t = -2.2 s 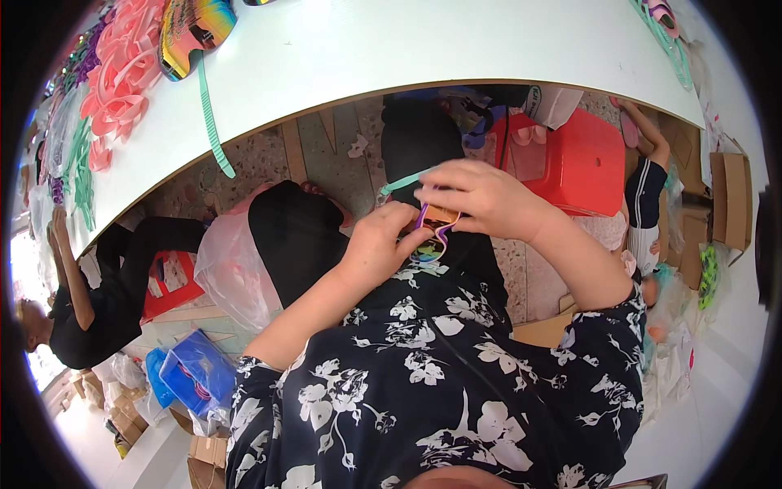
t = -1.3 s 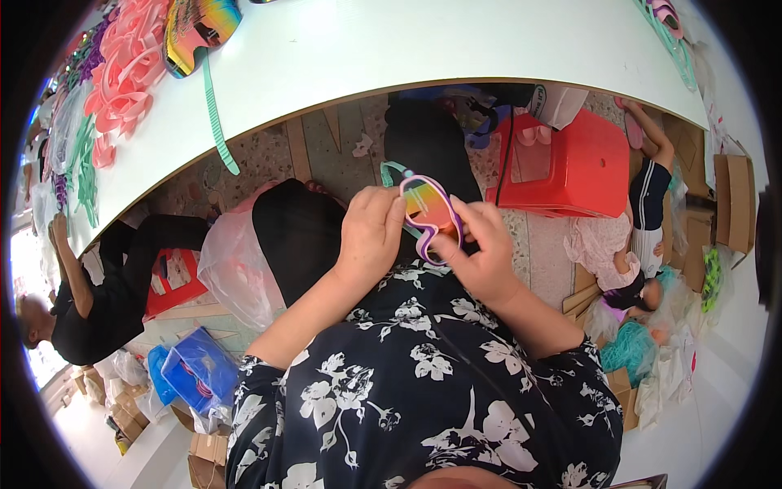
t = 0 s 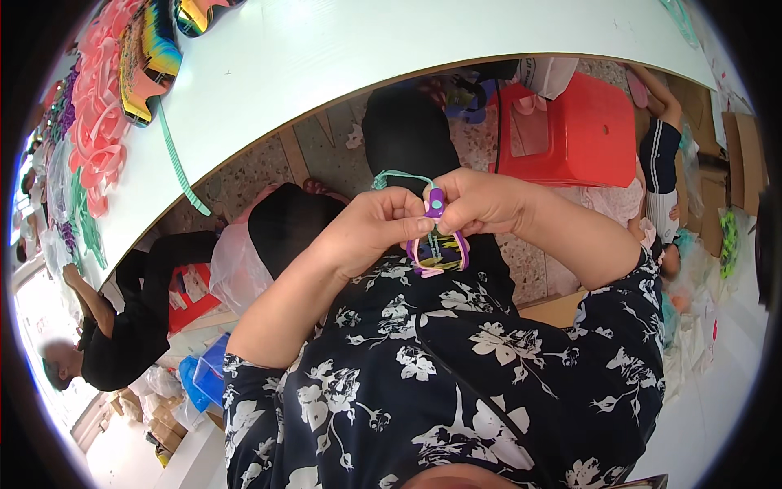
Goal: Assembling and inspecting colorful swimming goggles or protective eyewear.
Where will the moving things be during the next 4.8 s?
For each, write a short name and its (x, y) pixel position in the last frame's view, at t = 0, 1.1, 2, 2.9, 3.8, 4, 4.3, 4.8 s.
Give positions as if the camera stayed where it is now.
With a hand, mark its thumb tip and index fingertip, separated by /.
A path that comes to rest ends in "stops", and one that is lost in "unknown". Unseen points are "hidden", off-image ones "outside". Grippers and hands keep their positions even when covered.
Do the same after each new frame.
purple and pink goggles with mint strap: (436, 238) (417, 228) (385, 236) (402, 254) (401, 248) (402, 243) (407, 242) (402, 246)
left hand: (429, 223)/(422, 222) (405, 225)/(396, 224) (382, 241)/(364, 215) (386, 286)/(373, 269) (398, 262)/(382, 231) (400, 253)/(383, 229) (401, 248)/(388, 229) (398, 266)/(379, 220)
right hand: (442, 230)/(431, 217) (421, 231)/(420, 189) (410, 259)/(406, 242) (416, 264)/(412, 235) (409, 265)/(402, 230) (408, 265)/(398, 229) (413, 263)/(402, 227) (416, 270)/(404, 228)

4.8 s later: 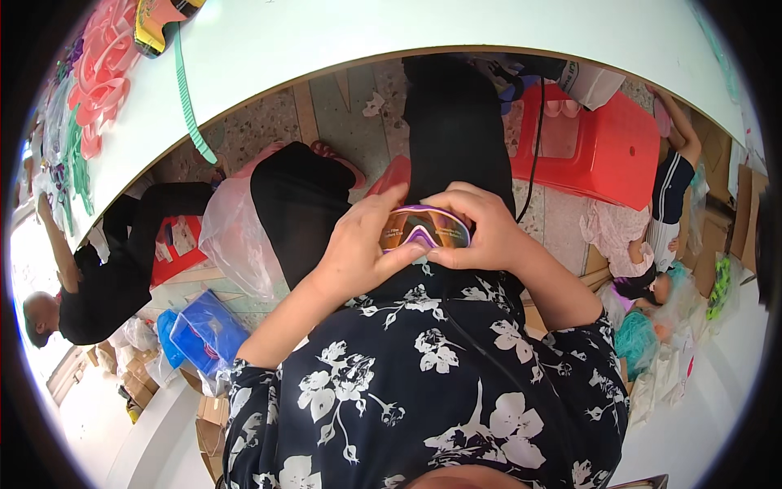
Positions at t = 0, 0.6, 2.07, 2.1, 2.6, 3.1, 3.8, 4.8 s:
purple and pink goggles with mint strap: (424, 229) (414, 249) (489, 315) (503, 317) (655, 201) hidden hidden hidden
left hand: (416, 249)/(404, 196) (409, 277)/(400, 223) (393, 237)/(429, 205) (405, 242)/(448, 211) (556, 181)/(637, 111) (424, 163)/(423, 126) (429, 169)/(426, 141) (351, 208)/(347, 190)
right hand: (435, 257)/(430, 209) (434, 272)/(428, 218) (399, 166)/(372, 130) (404, 168)/(379, 131) (670, 145)/(675, 122) unknown

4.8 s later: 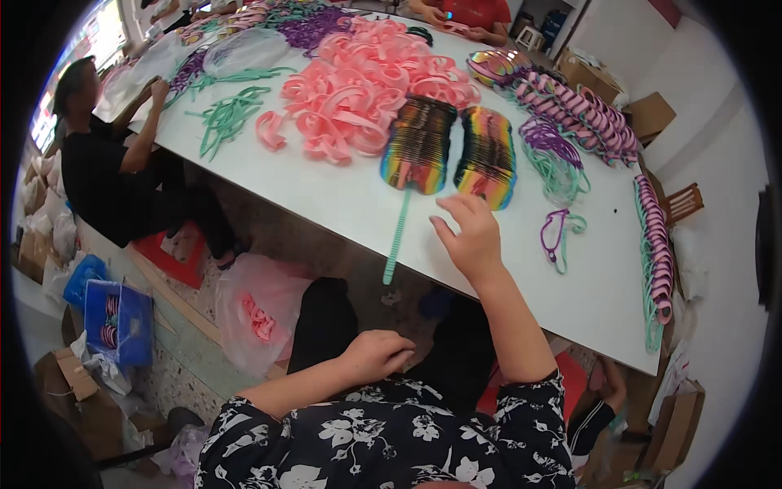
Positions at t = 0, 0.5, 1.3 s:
rainbow mirrored lens: hidden (411, 179) (402, 331)
left hand: (407, 355)/(411, 346) (301, 133)/(294, 125) (361, 293)/(364, 279)
right hand: (445, 222)/(450, 205) (420, 187)/(421, 164) (415, 348)/(425, 322)

